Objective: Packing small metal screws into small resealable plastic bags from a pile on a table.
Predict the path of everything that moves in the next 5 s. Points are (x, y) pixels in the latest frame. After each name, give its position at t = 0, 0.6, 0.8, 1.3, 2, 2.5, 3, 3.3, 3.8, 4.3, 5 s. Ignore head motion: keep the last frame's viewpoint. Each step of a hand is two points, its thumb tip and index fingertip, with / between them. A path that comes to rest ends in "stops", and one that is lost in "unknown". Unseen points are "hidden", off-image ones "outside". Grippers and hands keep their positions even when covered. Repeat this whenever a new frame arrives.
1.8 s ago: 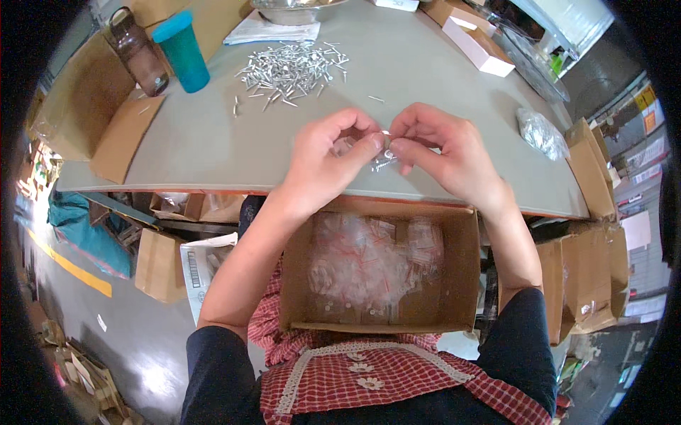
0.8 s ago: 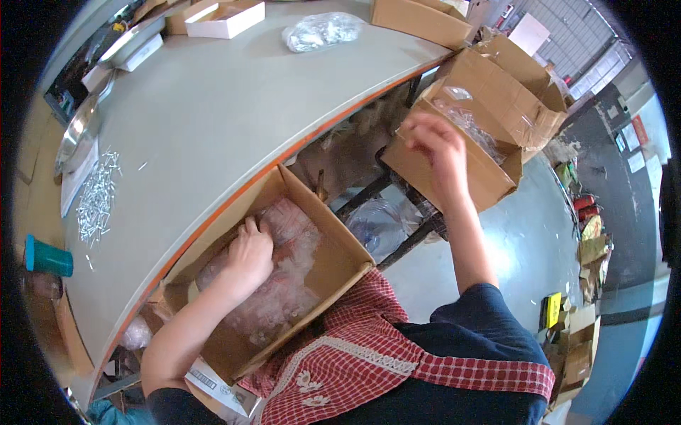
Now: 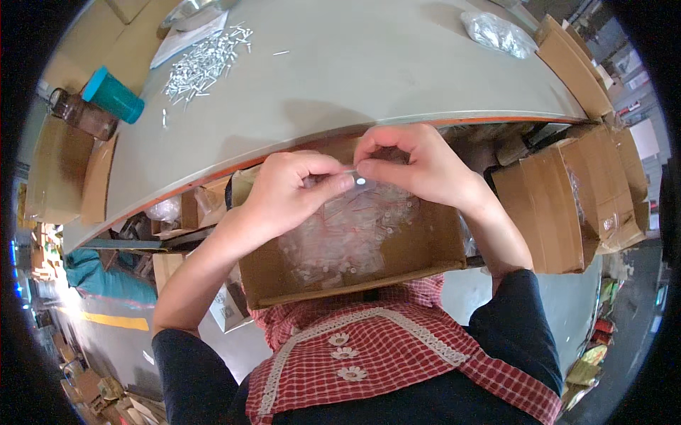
small clear zip bag: (359, 181) (347, 174) (349, 181) (356, 168) (254, 82) (212, 95) (206, 87) (208, 101) (212, 97) (187, 105) (202, 98)
few small silver screws: hidden hidden hidden hidden hidden (260, 43) (201, 79) hidden hidden hidden hidden
left hand: (353, 188)/(345, 183) (334, 168)/(327, 158) (349, 181)/(343, 185) (345, 172)/(333, 164) (253, 99)/(240, 79) (221, 96)/(209, 83) (221, 97)/(206, 83) (219, 96)/(208, 87) (222, 98)/(209, 88) (196, 92)/(190, 87) (207, 95)/(195, 84)
right hand: (366, 171)/(364, 166) (356, 189)/(368, 188) (354, 194)/(364, 192) (367, 153)/(377, 151) (262, 71)/(267, 70) (265, 46)/(276, 41) (212, 80)/(206, 78) (244, 52)/(254, 49) (257, 65)/(264, 58) (220, 108)/(208, 96) (267, 116)/(251, 112)

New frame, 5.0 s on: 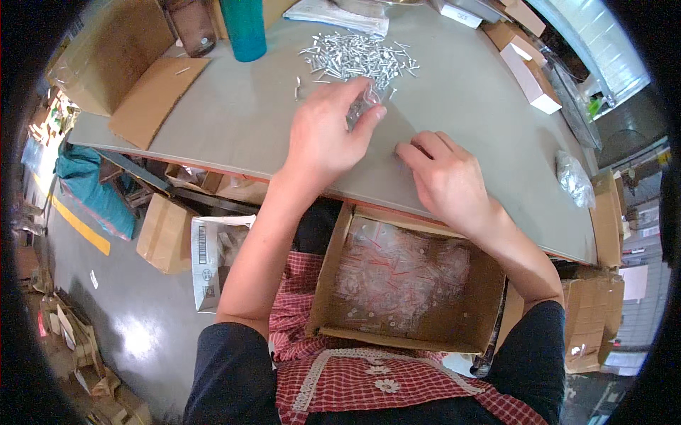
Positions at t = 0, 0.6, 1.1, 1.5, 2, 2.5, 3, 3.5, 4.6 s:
small clear zip bag: (363, 104) (385, 111) (426, 97) (430, 149) (450, 195) (476, 258) (578, 308) hidden hidden
left hand: (372, 107)/(363, 84) (383, 130)/(382, 96) (401, 124)/(391, 74) (432, 163)/(428, 142) (448, 181)/(444, 175) (487, 235)/(481, 235) (415, 282)/(411, 269) (456, 270)/(450, 270) (447, 269)/(448, 260)
right hand: (416, 170)/(408, 157) (406, 116)/(389, 94) (445, 97)/(448, 93) (451, 165)/(451, 156) (470, 188)/(469, 183) (491, 242)/(483, 242) (566, 310)/(565, 306) (495, 285)/(497, 262) (470, 286)/(467, 281)

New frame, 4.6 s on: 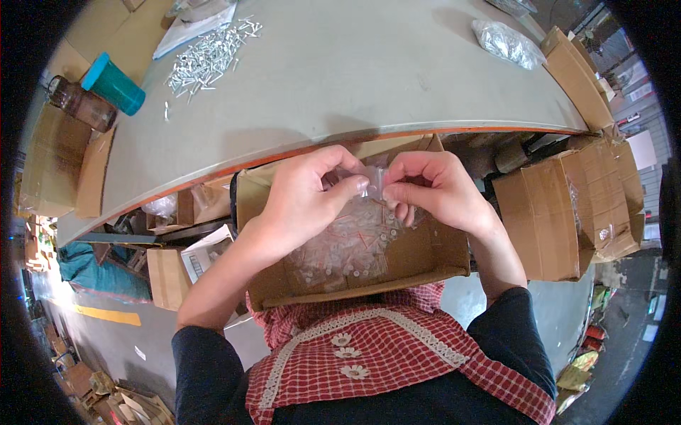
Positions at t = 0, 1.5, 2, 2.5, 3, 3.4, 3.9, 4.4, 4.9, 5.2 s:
small clear zip bag: (373, 184) (352, 161) (344, 166) (345, 176) (346, 185) (357, 145) (277, 103) (244, 85) stops
few small silver screws: hidden hidden hidden hidden hidden hidden hidden (267, 27) (289, 37) (243, 72)
left hand: (357, 185)/(356, 176) (340, 160)/(343, 161) (340, 172)/(338, 172) (341, 178)/(341, 181) (341, 194)/(329, 193) (357, 161)/(346, 124) (295, 112)/(288, 98) (258, 86)/(251, 77) (262, 89)/(248, 75) (259, 88)/(247, 70)
right hand: (389, 193)/(386, 189) (371, 178)/(377, 172) (360, 188)/(367, 173) (358, 193)/(366, 180) (359, 191)/(369, 181) (369, 141)/(369, 129) (306, 99)/(294, 94) (269, 34)/(264, 25) (292, 41)/(295, 37) (251, 68)/(242, 64)

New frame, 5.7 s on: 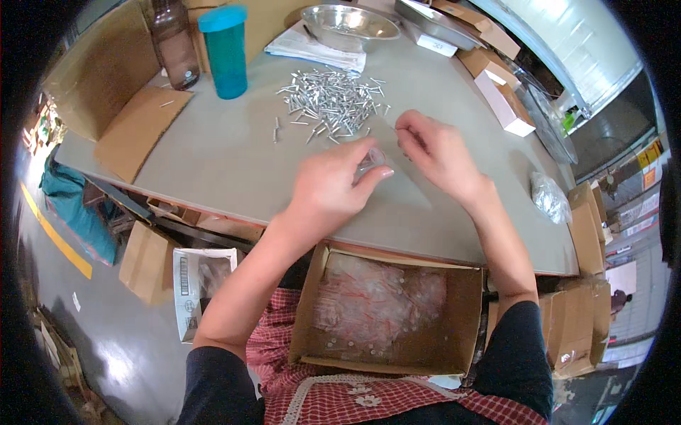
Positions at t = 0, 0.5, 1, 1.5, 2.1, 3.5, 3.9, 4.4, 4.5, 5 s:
small clear zip bag: (371, 161) (380, 161) (422, 168) (435, 257) (557, 296) hidden hidden hidden hidden hidden
small clear zip bag: hidden hidden hidden hidden hidden (420, 301) (429, 291) (417, 304) (417, 308) (436, 302)
left hand: (386, 174)/(378, 144) (386, 177)/(385, 133) (390, 175)/(385, 130) (447, 234)/(440, 233) (419, 298)/(414, 275) (414, 296)/(406, 291) (425, 300)/(419, 274) (418, 295)/(415, 288) (418, 299)/(415, 291) (435, 302)/(423, 297)
right hand: (406, 144)/(406, 135) (402, 163)/(398, 149) (441, 164)/(439, 157) (456, 245)/(451, 238) (555, 306)/(552, 301) (433, 302)/(434, 289) (439, 295)/(441, 277) (438, 300)/(434, 297) (437, 305)/(433, 302) (434, 311)/(432, 310)

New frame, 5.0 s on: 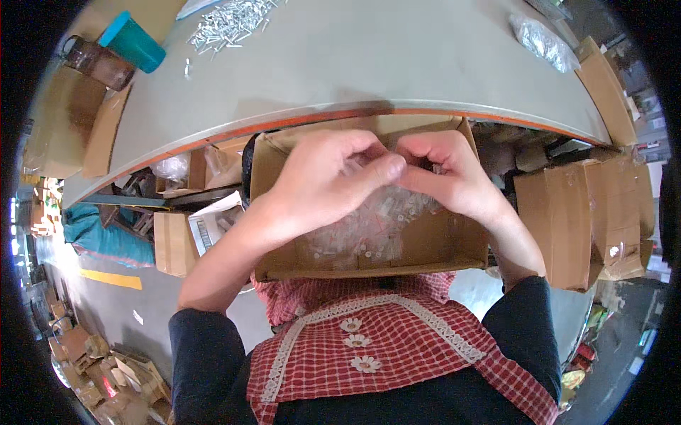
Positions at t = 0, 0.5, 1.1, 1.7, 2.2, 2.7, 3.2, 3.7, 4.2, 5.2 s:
small clear zip bag: (396, 165) (386, 156) (390, 150) (387, 153) (390, 160) (397, 137) (335, 72) (274, 42) (277, 55) (272, 47)
few small silver screws: hidden hidden hidden hidden hidden hidden hidden hidden (292, 8) (241, 24)
left hand: (391, 163)/(380, 164) (384, 149)/(376, 151) (378, 150)/(378, 145) (378, 153)/(368, 152) (385, 161)/(374, 159) (394, 152)/(394, 103) (350, 86)/(353, 67) (292, 47)/(271, 45) (294, 49)/(265, 58) (296, 43)/(283, 43)
right hand: (395, 176)/(396, 177) (394, 165)/(400, 147) (401, 155)/(398, 141) (403, 157)/(400, 139) (399, 168)/(404, 160) (407, 133)/(412, 118) (370, 79)/(356, 68) (276, 21)/(265, 17) (293, 12)/(292, 5) (250, 19)/(243, 21)

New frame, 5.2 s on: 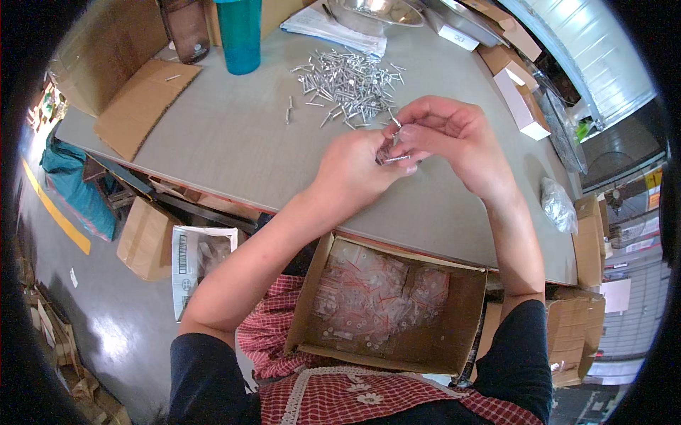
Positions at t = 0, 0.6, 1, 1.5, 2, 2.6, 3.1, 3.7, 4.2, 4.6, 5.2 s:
small clear zip bag: (387, 154) (390, 157) (390, 150) (416, 168) (471, 164) (470, 256) (473, 285) hidden hidden hidden hidden
small clear zip bag: hidden hidden hidden hidden hidden hidden hidden hidden (437, 308) (435, 300) (441, 289)
few small silver screws: (395, 130) (392, 153) hidden hidden hidden hidden hidden hidden hidden hidden hidden
left hand: (413, 168)/(397, 156) (414, 167)/(400, 152) (413, 167)/(394, 155) (431, 206)/(416, 177) (415, 169)/(411, 152) (475, 234)/(471, 227) (488, 269)/(483, 267) (393, 282)/(396, 272) (433, 306)/(425, 296) (429, 297)/(422, 285) (439, 292)/(439, 278)
right hand: (407, 135)/(396, 127) (417, 151)/(401, 140) (418, 157)/(397, 138) (439, 165)/(438, 156) (483, 174)/(484, 170) (486, 242)/(484, 234) (494, 276)/(483, 279) (520, 321)/(524, 314) (460, 297)/(461, 281) (446, 297)/(447, 281) (449, 288)/(448, 273)

